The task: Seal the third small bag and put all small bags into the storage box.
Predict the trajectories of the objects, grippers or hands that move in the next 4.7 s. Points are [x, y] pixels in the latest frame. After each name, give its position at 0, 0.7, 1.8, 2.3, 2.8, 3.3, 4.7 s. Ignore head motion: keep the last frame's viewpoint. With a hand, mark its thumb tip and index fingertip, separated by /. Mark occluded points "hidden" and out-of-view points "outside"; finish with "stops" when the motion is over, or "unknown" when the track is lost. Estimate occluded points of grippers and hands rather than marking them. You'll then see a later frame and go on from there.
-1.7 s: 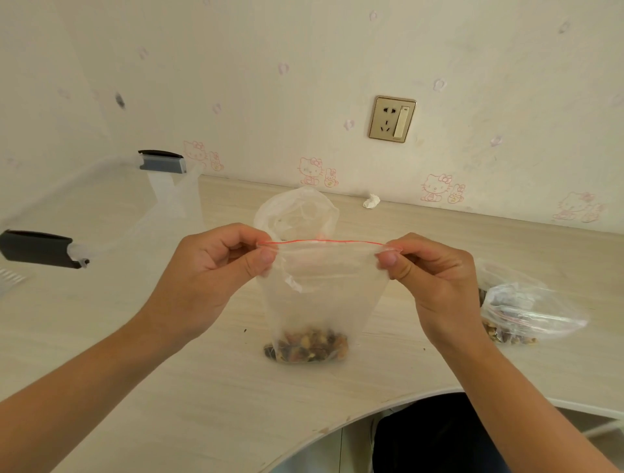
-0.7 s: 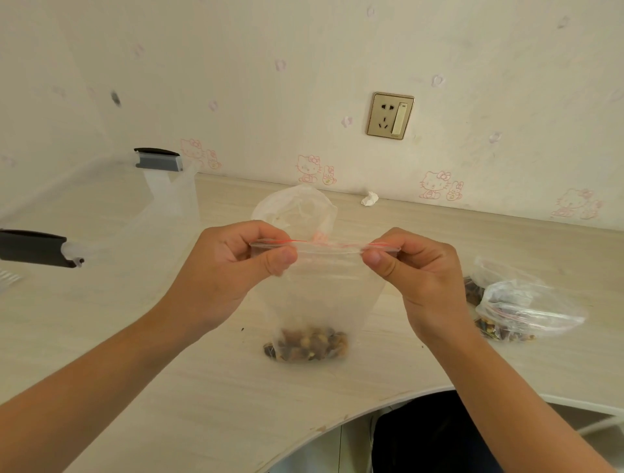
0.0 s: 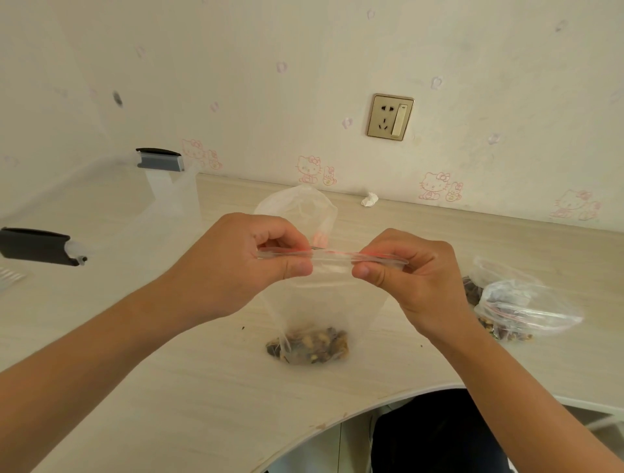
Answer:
clear zip bag of mixed nuts: [317, 307] [316, 307] [322, 307] [321, 306] [318, 308] [311, 302] [267, 241]
left hand: [311, 264]/[312, 260] [324, 260]/[327, 262] [319, 262]/[317, 265] [329, 259]/[327, 262] [330, 262]/[319, 268] [272, 258]/[258, 260] [503, 288]/[479, 308]
right hand: [353, 267]/[355, 262] [343, 261]/[343, 258] [358, 268]/[358, 261] [350, 266]/[353, 267] [341, 264]/[354, 263] [364, 251]/[365, 254] [580, 310]/[567, 307]

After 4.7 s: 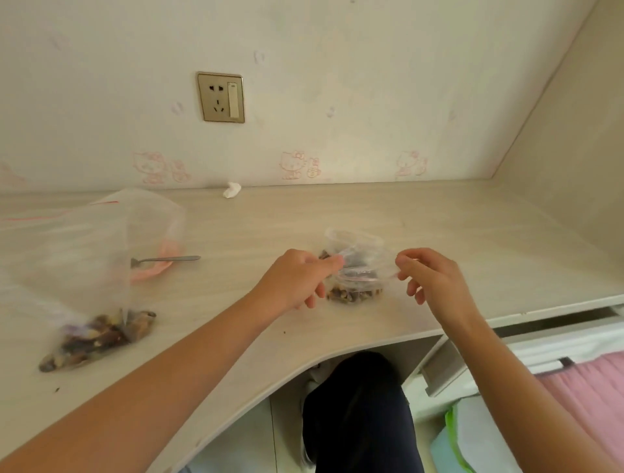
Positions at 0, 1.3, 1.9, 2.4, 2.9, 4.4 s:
clear zip bag of mixed nuts: [357, 279] [194, 306] [198, 326] [189, 314] [175, 324] [175, 309]
left hand: [341, 255]/[331, 277] [149, 300]/[159, 300] [156, 301]/[162, 290] [136, 284]/[186, 278] [165, 296]/[153, 306] [141, 247]/[134, 244]
right hand: [400, 257]/[396, 256] [239, 290]/[241, 272] [261, 289]/[261, 291] [256, 278]/[251, 289] [221, 284]/[244, 286] [255, 240]/[241, 242]

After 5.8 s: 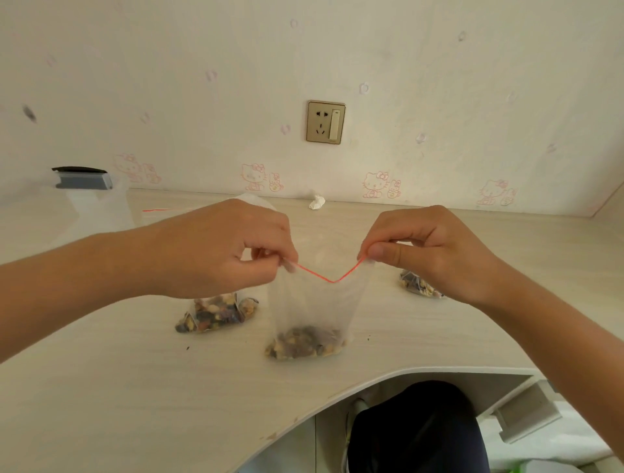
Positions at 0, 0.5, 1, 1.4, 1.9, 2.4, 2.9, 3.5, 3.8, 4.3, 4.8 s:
left hand: [282, 258]/[292, 277] [277, 248]/[292, 233] [298, 265]/[291, 273] [280, 229]/[271, 234] [266, 237]/[249, 255] [275, 238]/[280, 255] [265, 261]/[259, 264] [278, 254]/[279, 256] [276, 262]/[289, 239] [272, 257]/[273, 261] [286, 262]/[287, 262]
right hand: [370, 250]/[363, 257] [369, 242]/[369, 245] [358, 248]/[355, 249] [369, 245]/[364, 252] [375, 244]/[364, 248] [395, 252]/[370, 264] [389, 265]/[385, 264] [392, 254]/[394, 256] [391, 259]/[392, 247] [391, 263]/[389, 260] [383, 263]/[381, 255]

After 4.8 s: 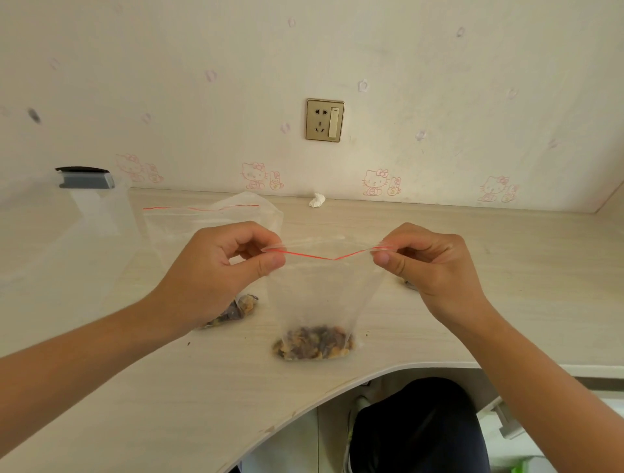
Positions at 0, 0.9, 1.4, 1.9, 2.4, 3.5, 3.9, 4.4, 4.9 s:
clear zip bag of mixed nuts: [320, 299] [319, 301] [323, 302] [325, 303] [307, 294] [313, 242] stops
clear zip bag of mixed nuts: [409, 283] [409, 283] [409, 283] [409, 283] [409, 283] [409, 283] [447, 277] [343, 331] [303, 325]
left hand: [283, 257]/[284, 257] [319, 260]/[322, 244] [356, 250]/[352, 254] [349, 250]/[349, 257] [259, 240]/[261, 249] [411, 247]/[406, 256] [413, 265]/[409, 269] [316, 315]/[319, 325] [289, 303]/[296, 302]
right hand: [379, 258]/[377, 250] [363, 254]/[369, 256] [372, 256]/[373, 253] [371, 254]/[377, 256] [355, 237]/[360, 239] [481, 250]/[477, 258] [458, 271]/[456, 278] [368, 319]/[367, 319] [324, 304]/[323, 305]

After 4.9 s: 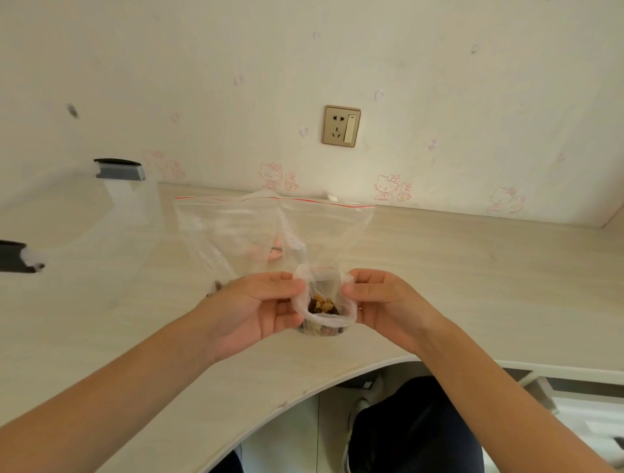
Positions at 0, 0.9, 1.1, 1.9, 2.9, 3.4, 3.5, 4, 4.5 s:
clear zip bag of mixed nuts: [324, 300] [335, 286] [335, 284] [357, 299] [346, 293] [354, 294] [356, 292] [358, 287] [358, 295]
left hand: [307, 288]/[312, 289] [292, 264]/[312, 261] [320, 259]/[317, 259] [307, 254]/[312, 257] [321, 232]/[321, 248] [306, 245]/[312, 271] [295, 246]/[304, 272] [311, 250]/[302, 257] [307, 247]/[302, 261]
right hand: [338, 291]/[337, 292] [372, 273]/[359, 276] [352, 271]/[352, 271] [383, 265]/[380, 258] [360, 249]/[358, 256] [397, 259]/[376, 274] [410, 262]/[383, 276] [394, 272]/[391, 264] [399, 264]/[379, 270]

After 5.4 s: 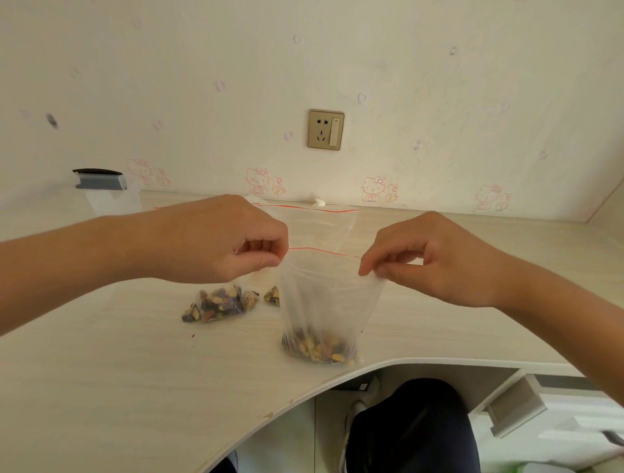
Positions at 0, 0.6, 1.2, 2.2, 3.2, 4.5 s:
left hand: [279, 260]/[274, 269] [286, 260]/[281, 270] [286, 266]/[278, 272] [303, 268]/[306, 252] [304, 270]/[301, 275] [330, 269]/[329, 271]
right hand: [380, 268]/[362, 274] [377, 277]/[359, 280] [363, 294]/[362, 305] [331, 276]/[338, 278] [333, 275]/[342, 276] [350, 271]/[354, 271]

